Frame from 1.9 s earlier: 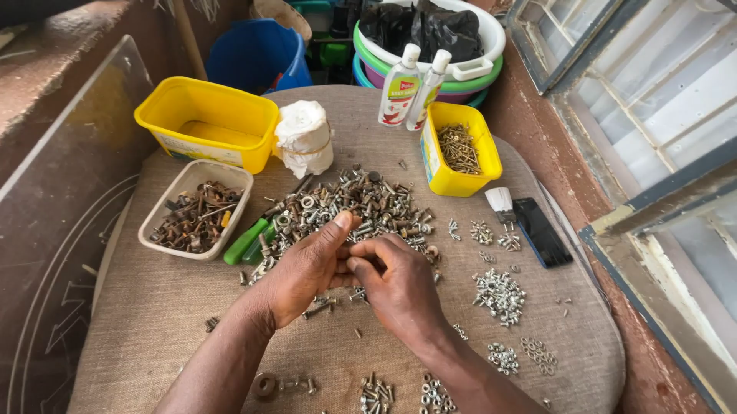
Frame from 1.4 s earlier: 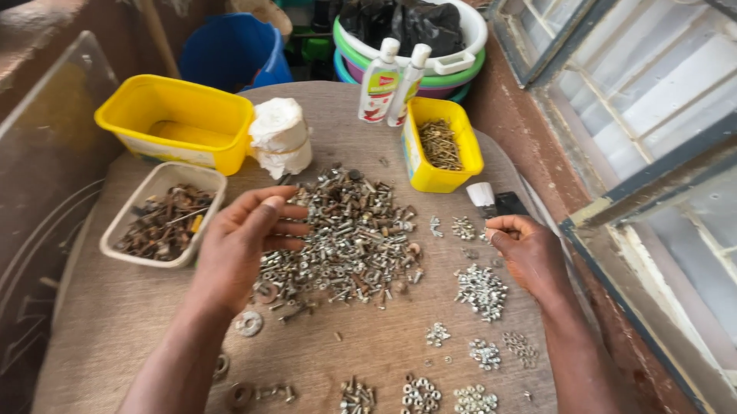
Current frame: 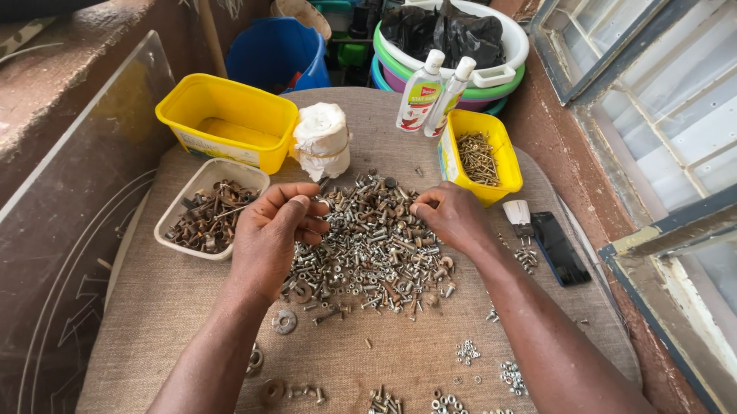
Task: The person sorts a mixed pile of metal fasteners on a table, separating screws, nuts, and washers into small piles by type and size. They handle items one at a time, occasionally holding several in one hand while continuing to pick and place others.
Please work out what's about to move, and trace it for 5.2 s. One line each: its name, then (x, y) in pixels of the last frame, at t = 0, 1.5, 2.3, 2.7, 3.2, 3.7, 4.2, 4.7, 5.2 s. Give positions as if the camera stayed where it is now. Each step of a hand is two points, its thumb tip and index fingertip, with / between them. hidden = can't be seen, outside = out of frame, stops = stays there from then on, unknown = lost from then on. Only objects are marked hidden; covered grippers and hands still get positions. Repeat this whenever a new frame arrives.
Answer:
left hand: (305, 200)/(316, 189) (310, 204)/(322, 192) (316, 208)/(328, 198) stops
right hand: (415, 207)/(415, 204) (419, 226)/(414, 214) (399, 236)/(390, 227) (449, 216)/(438, 207) (449, 217)/(433, 203) (415, 252)/(409, 245) (420, 240)/(404, 234) (429, 236)/(417, 235) (429, 240)/(420, 239)

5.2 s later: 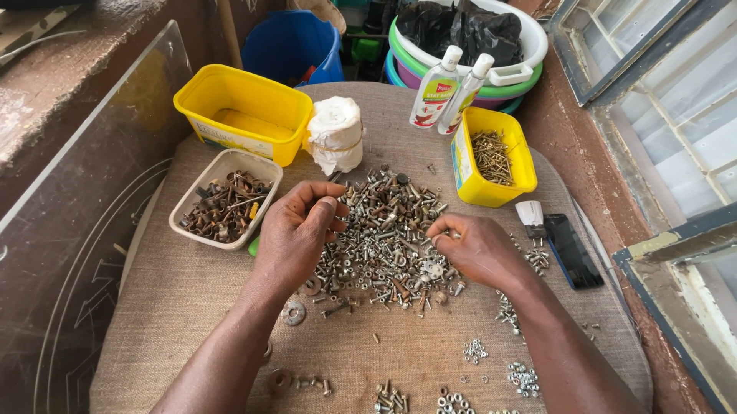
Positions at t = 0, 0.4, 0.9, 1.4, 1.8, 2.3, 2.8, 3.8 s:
long silver bolt: hidden hidden hidden hidden hidden (541, 239) (478, 258) (324, 401)
left hand: (332, 202)/(346, 195) (328, 201)/(343, 194) (325, 201)/(339, 193) (327, 208)/(339, 199) (326, 209)/(338, 200) (325, 207)/(337, 198) (331, 199)/(346, 190) outside/(319, 409)
right hand: (442, 240)/(432, 239) (415, 241)/(413, 243) (474, 250)/(465, 243) (539, 261)/(528, 256) (523, 252)/(516, 246) (540, 250)/(527, 233) (491, 276)/(459, 240) (340, 397)/(349, 385)

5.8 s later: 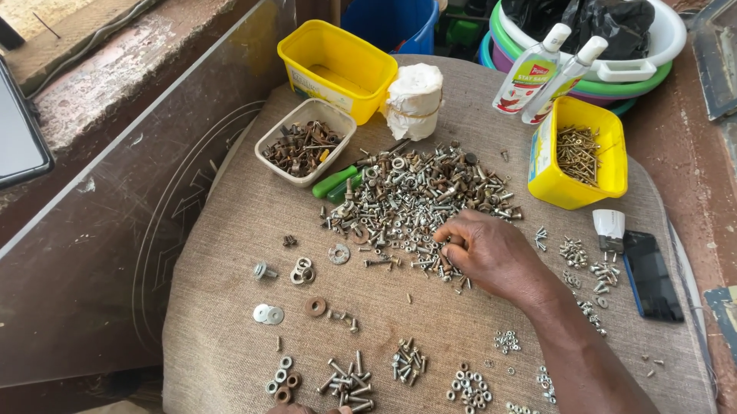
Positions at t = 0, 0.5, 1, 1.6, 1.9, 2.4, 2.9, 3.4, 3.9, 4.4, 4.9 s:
right hand: (449, 243)/(437, 242) (445, 249)/(448, 249) (432, 234)/(420, 228) (424, 237)/(419, 239) (456, 230)/(451, 232) (439, 239)/(426, 231) (443, 227)/(439, 224) (412, 216)/(401, 197) (446, 233)/(441, 234) (441, 238)/(444, 257) (424, 198)/(423, 201)

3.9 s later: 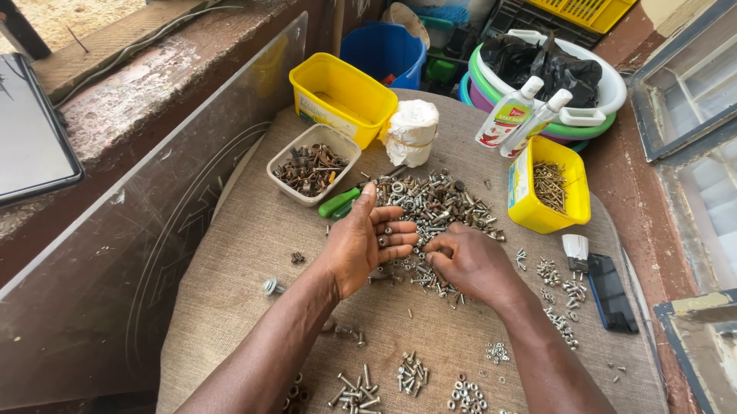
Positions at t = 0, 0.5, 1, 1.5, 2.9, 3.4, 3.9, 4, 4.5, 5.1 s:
small bunch of steel hex nuts: (385, 236) (380, 234) (385, 241) (371, 224) (370, 227) (371, 226) (391, 242) (394, 247) (384, 237) (376, 233)
left hand: (369, 184)/(403, 213) (371, 186)/(397, 209) (387, 201)/(406, 218) (374, 224)/(385, 196) (370, 201)/(385, 197) (367, 198)/(386, 198) (367, 189)/(404, 216) (369, 190)/(408, 218) (358, 181)/(399, 208) (354, 183)/(390, 205)
right hand: (432, 252)/(427, 252) (426, 257)/(428, 274) (415, 219)/(413, 221) (461, 264)/(450, 264) (448, 267)/(437, 262) (451, 266)/(442, 263) (424, 246)/(415, 241) (413, 242)/(405, 237) (472, 257)/(465, 253) (463, 264)/(449, 260)

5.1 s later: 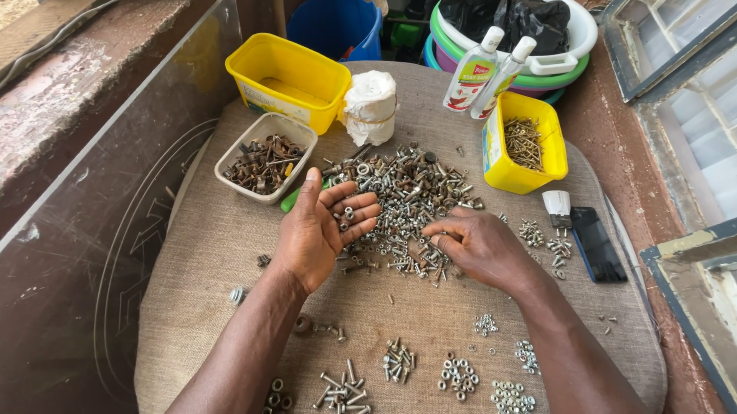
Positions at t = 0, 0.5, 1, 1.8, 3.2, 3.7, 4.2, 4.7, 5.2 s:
right hand: (438, 237)/(425, 234) (436, 239)/(426, 234) (433, 259)/(423, 259) (419, 269)/(412, 259) (429, 257)/(425, 255) (425, 262)/(422, 258) (427, 255)/(420, 258) (429, 253)/(422, 253) (442, 239)/(425, 236)

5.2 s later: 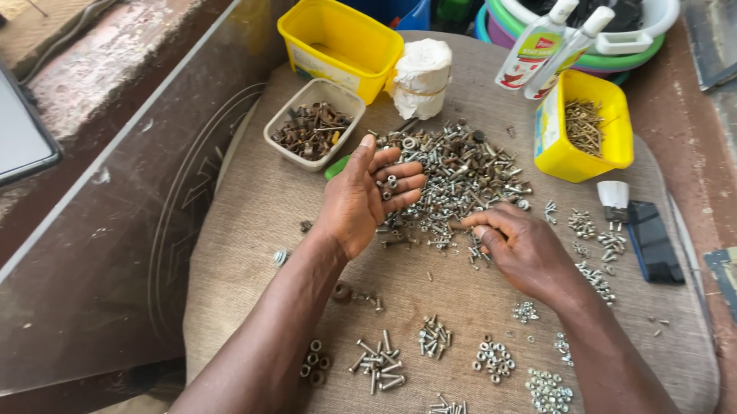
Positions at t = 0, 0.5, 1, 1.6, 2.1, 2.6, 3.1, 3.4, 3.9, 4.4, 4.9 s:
small bunch of steel hex nuts: (388, 187) (386, 182) (290, 173) (303, 175) (311, 163) (317, 168) (318, 171) (321, 174) (318, 177) (312, 181) (311, 182)
short silver screw: hidden hidden hidden hidden hidden hidden hidden hidden hidden (608, 231) (624, 242)
left hand: (366, 137)/(399, 152) (356, 131)/(396, 145) (232, 126)/(299, 125) (249, 131)/(310, 137) (257, 121)/(319, 124) (265, 129)/(325, 130) (270, 131)/(327, 132) (272, 132)/(330, 134) (269, 134)/(327, 136) (263, 139)/(321, 140) (267, 141)/(320, 145)
right hand: (484, 225)/(465, 220) (489, 222)/(476, 213) (489, 229)/(479, 224) (474, 239)/(462, 232) (450, 232)/(438, 217) (455, 229)/(444, 226) (463, 227)/(448, 219) (444, 228)/(433, 228) (530, 239)/(519, 228) (618, 240)/(613, 231) (633, 245)/(622, 227)

